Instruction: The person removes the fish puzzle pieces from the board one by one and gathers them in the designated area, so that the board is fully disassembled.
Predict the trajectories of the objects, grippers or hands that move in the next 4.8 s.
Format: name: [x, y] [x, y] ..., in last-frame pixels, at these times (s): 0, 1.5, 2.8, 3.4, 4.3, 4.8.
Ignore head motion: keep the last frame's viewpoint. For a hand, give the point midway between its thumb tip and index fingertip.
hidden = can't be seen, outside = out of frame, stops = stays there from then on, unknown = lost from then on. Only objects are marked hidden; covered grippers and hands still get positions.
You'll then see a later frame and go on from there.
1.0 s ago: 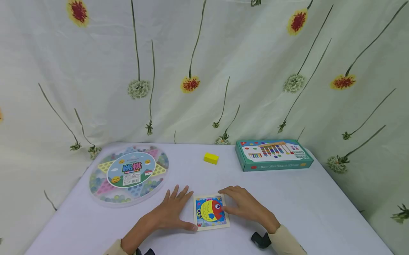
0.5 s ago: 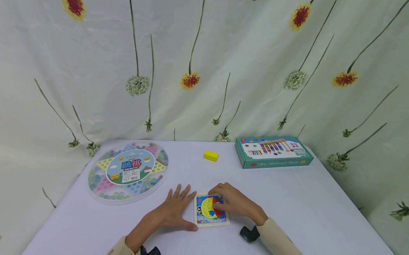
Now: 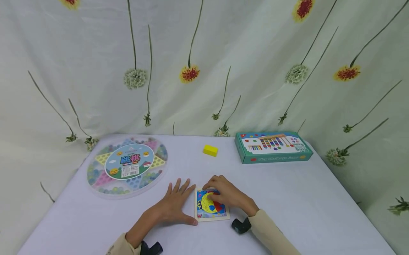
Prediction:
blue and yellow corner puzzle piece: [201, 196] [202, 195] [202, 195] [202, 195] [202, 192] [217, 189]
right hand: [197, 193] [198, 193] [198, 192] [196, 190] [196, 188] [210, 185]

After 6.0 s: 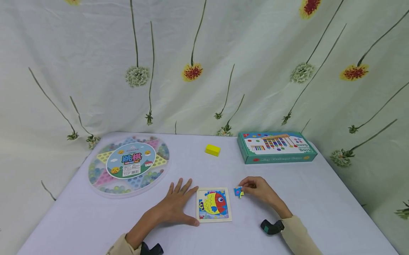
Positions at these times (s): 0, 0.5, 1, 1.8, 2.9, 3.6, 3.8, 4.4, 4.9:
right hand: [232, 188] [231, 189] [231, 188] [207, 185] [198, 196] [201, 197] [201, 197] [202, 196] [203, 194]

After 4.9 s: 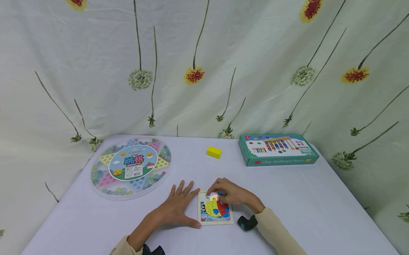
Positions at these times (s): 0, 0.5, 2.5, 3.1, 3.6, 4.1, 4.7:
yellow, red and blue edge puzzle piece: [213, 196] [214, 196] [213, 196] [214, 196] [217, 190] [233, 187] [250, 187]
right hand: [205, 196] [205, 195] [208, 194] [208, 193] [213, 188] [227, 185] [244, 185]

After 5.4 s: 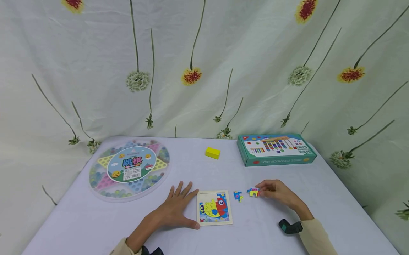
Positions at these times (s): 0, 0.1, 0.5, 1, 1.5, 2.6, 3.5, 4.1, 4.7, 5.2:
right hand: [249, 190] [249, 190] [248, 192] [248, 192] [248, 192] [232, 183] [211, 200] stops

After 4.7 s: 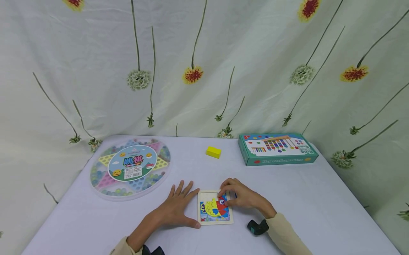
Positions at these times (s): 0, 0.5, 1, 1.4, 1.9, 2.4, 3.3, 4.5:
red and blue fish-eye corner puzzle piece: [222, 198] [222, 198] [222, 197] [222, 198] [223, 197] [221, 197] [223, 192] [254, 184]
right hand: [213, 201] [213, 198] [213, 196] [213, 197] [214, 199] [213, 195] [214, 191] [246, 183]

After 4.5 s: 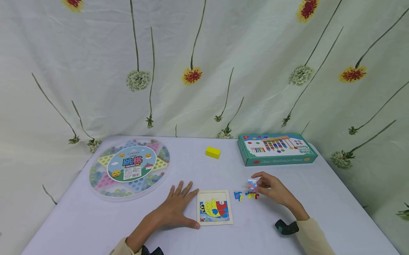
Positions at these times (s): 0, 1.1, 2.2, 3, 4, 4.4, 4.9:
red and blue fish-eye corner puzzle piece: [253, 184] [265, 194] stops
right hand: [245, 183] [258, 191] [257, 193] [257, 191] [215, 191] [203, 200] [202, 204]

